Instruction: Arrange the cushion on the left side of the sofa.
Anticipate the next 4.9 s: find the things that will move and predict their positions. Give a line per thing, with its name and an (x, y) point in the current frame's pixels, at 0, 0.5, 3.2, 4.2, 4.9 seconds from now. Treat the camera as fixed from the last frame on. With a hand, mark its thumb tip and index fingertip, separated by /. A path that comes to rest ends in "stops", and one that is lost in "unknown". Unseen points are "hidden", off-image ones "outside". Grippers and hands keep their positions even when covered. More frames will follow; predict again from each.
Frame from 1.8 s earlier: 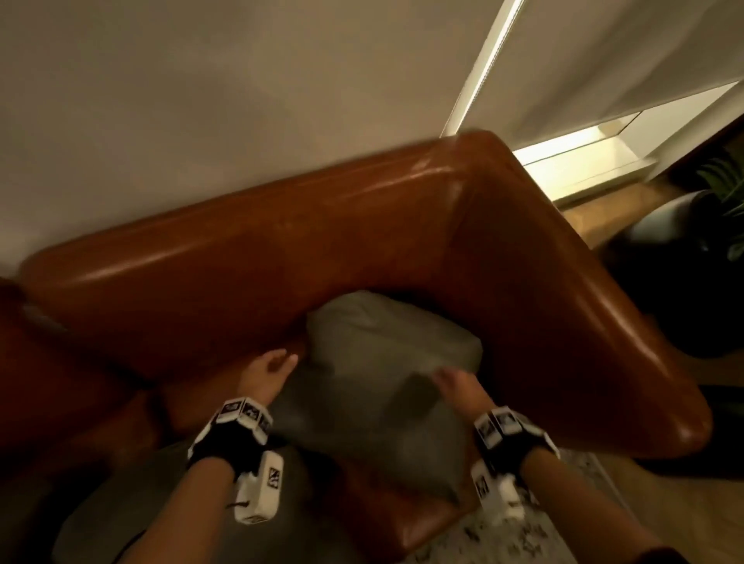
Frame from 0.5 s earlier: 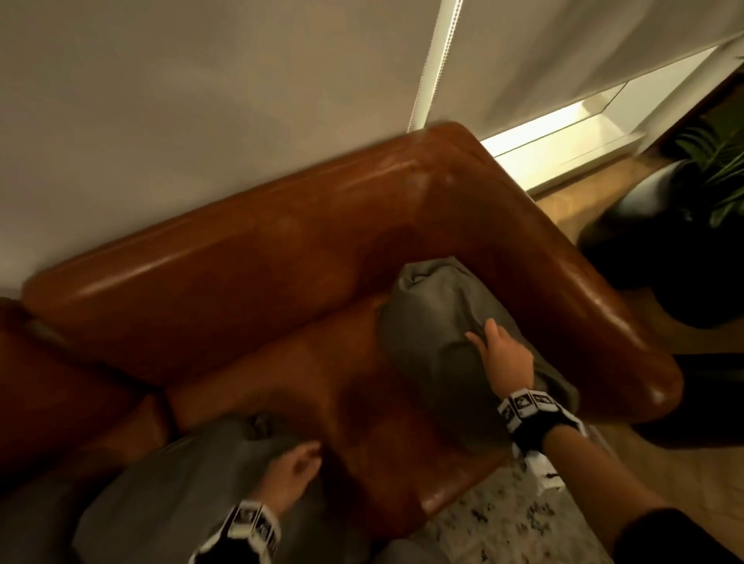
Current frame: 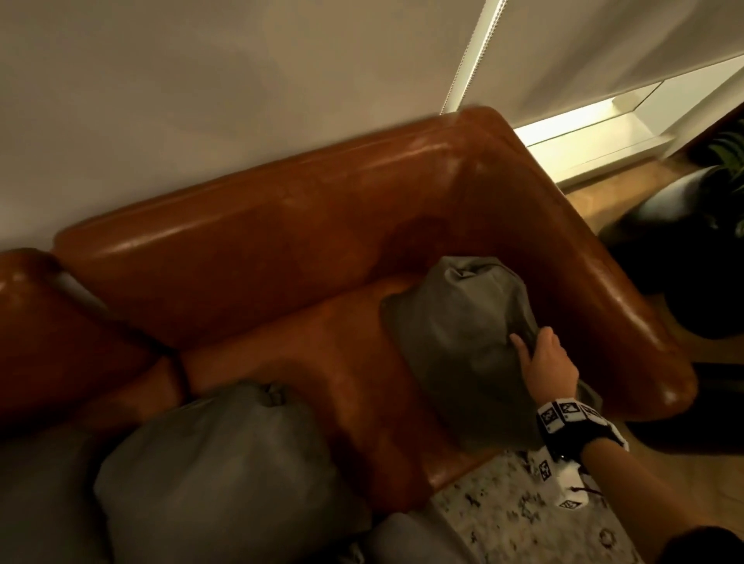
gray cushion with crumpled corner: (227, 479) hidden (295, 318) stops
gray zippered cushion: (44, 500) (44, 500) (44, 500) outside outside

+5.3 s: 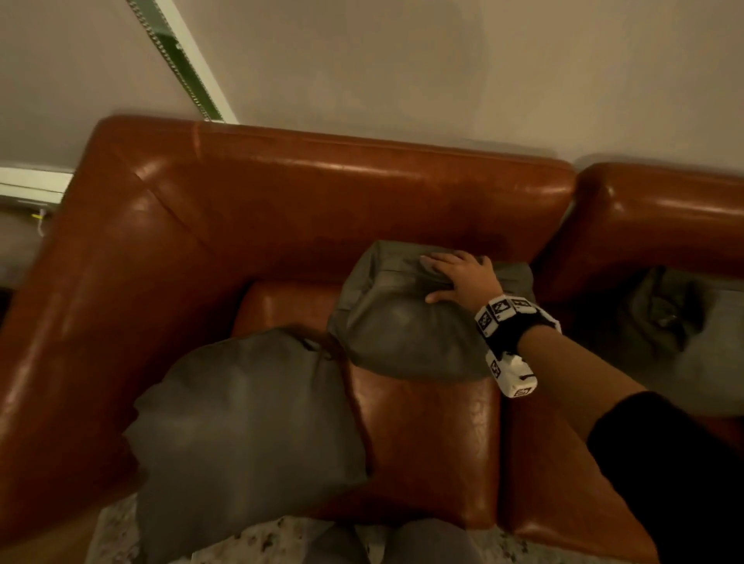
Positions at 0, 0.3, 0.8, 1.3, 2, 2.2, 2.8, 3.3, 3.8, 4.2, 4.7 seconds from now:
gray zippered cushion: (424, 312) (415, 321) (356, 357) stops
gray zippered cushion: (244, 440) (244, 440) (244, 425) (199, 440) (202, 404) (216, 389) (236, 390) (172, 399) (184, 384) (152, 386) (168, 388)
right hand: (426, 299)/(424, 257) (426, 302)/(430, 256) (261, 335)/(270, 330) (234, 369)/(245, 370) (231, 342)/(233, 337) (228, 314)/(241, 316) (239, 302)/(242, 296) (177, 252)/(190, 246) (216, 247)/(235, 256) (203, 207)/(217, 223) (171, 231)/(205, 248)

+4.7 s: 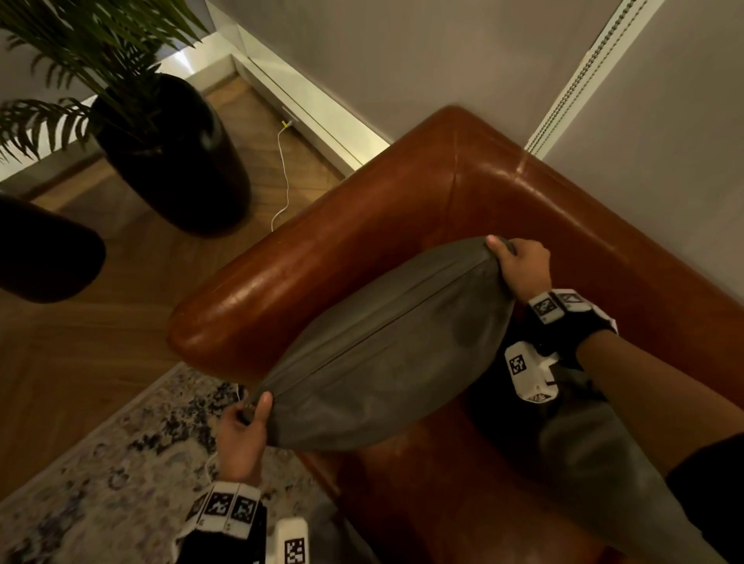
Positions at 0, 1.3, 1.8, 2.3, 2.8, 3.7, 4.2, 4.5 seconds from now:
gray zippered cushion: (389, 347) (383, 356) (406, 363) (391, 362) (386, 354) (405, 338) (394, 342) (385, 344)
left hand: (265, 396)/(255, 401) (289, 320)/(288, 330) (360, 391)/(291, 298) (397, 325)/(379, 298) (279, 389)/(272, 398) (272, 371)/(295, 376) (296, 385)/(290, 398) (260, 395)/(263, 401)
right hand: (491, 234)/(497, 262) (521, 278)/(515, 298) (424, 297)/(431, 288) (424, 345)/(426, 248) (434, 294)/(430, 291) (336, 380)/(325, 361) (492, 246)/(503, 253) (491, 229)/(491, 244)

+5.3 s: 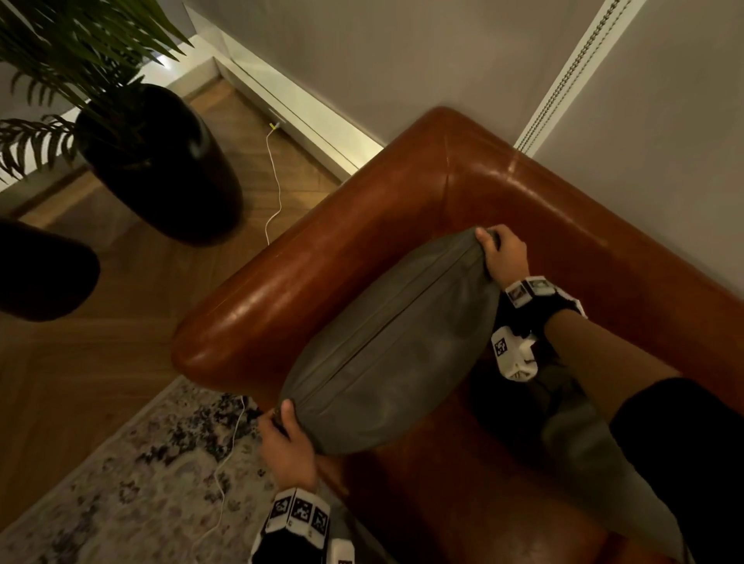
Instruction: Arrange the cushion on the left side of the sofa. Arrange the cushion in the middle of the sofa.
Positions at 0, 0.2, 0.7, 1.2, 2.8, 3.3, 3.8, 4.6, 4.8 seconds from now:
gray zippered cushion: (610, 454) (610, 454) (610, 454) (610, 454) (610, 454) (610, 454) (610, 454) outside outside
gray zippered cushion: (393, 343) (392, 342) (393, 339) (389, 347) (393, 342) (399, 319) stops
left hand: (283, 400)/(283, 409) (284, 401)/(285, 409) (294, 389)/(281, 398) (299, 394)/(285, 399) (328, 407)/(321, 376) unknown
right hand: (478, 231)/(480, 236) (487, 312)/(508, 304) (377, 333)/(392, 295) (463, 254)/(471, 239) (391, 322)/(382, 291) (422, 295)/(426, 276) outside outside outside

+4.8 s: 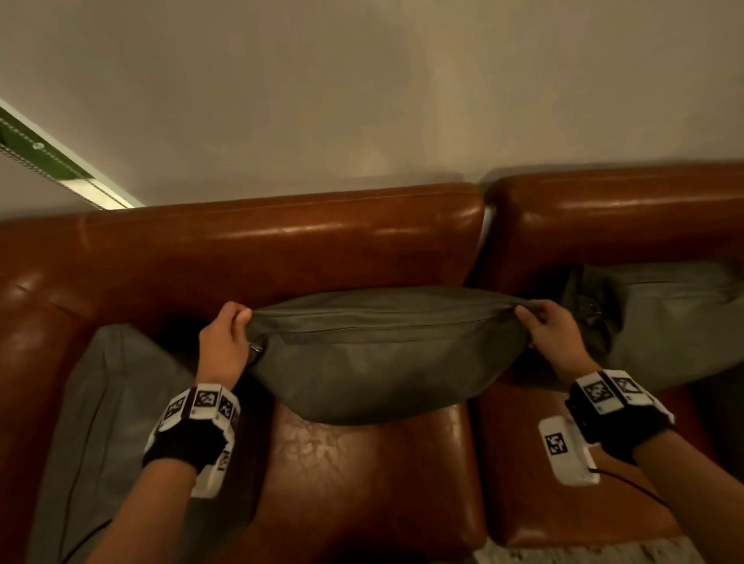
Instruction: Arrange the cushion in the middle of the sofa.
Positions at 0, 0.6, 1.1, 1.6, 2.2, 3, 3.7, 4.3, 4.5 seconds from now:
gray zippered cushion: (381, 351) (358, 353) (359, 366) (349, 362) (322, 355) (339, 337) (378, 359) (387, 355) (347, 346)
left hand: (243, 308)/(248, 314) (177, 316)/(194, 314) (214, 316)/(200, 293) (221, 321)/(215, 325) (324, 292)/(314, 310) (355, 267)/(359, 262) (345, 355)/(337, 320) (331, 276)/(340, 257) (139, 332)/(144, 330)
right hand: (519, 305)/(524, 303) (512, 298)/(506, 308) (504, 288)/(503, 310) (470, 311)/(477, 319) (355, 308)/(348, 277) (477, 355)/(490, 356) (486, 352)/(498, 338) (402, 319)/(400, 307) (417, 318)/(413, 299)

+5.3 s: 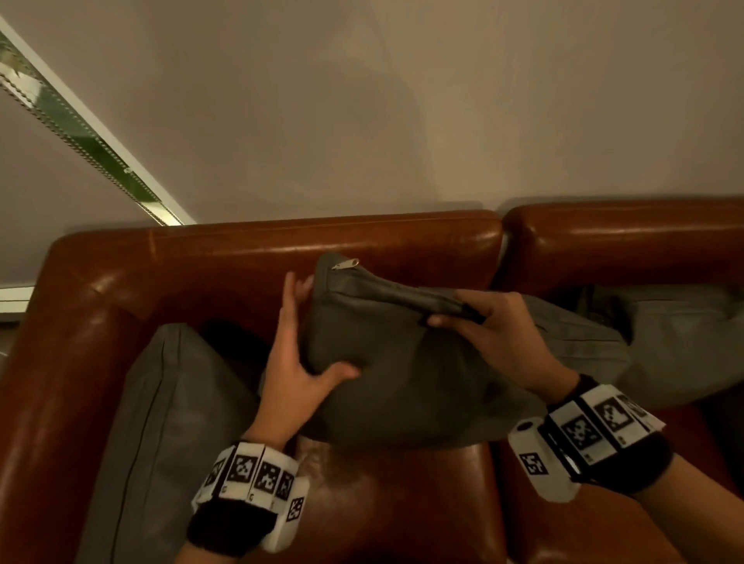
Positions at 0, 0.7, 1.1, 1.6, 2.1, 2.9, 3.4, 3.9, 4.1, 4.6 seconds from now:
gray zippered cushion: (430, 363) (373, 345) (411, 361) (380, 359) (378, 360) (386, 356) (385, 337) (386, 343) (384, 354) (386, 361)
left hand: (350, 348)/(295, 272) (243, 295)/(248, 289) (298, 343)/(300, 352) (268, 335)/(259, 337) (258, 331)/(250, 344) (274, 325)/(249, 323) (345, 396)/(377, 343) (373, 406)/(376, 360) (383, 331)/(379, 304) (272, 326)/(268, 338)
right hand: (432, 318)/(427, 313) (458, 309)/(461, 312) (430, 347)/(435, 343) (418, 328)/(422, 323) (501, 303)/(506, 315) (407, 413)/(405, 365) (437, 378)/(394, 338) (415, 402)/(398, 358) (389, 335)/(391, 306) (501, 319)/(506, 327)

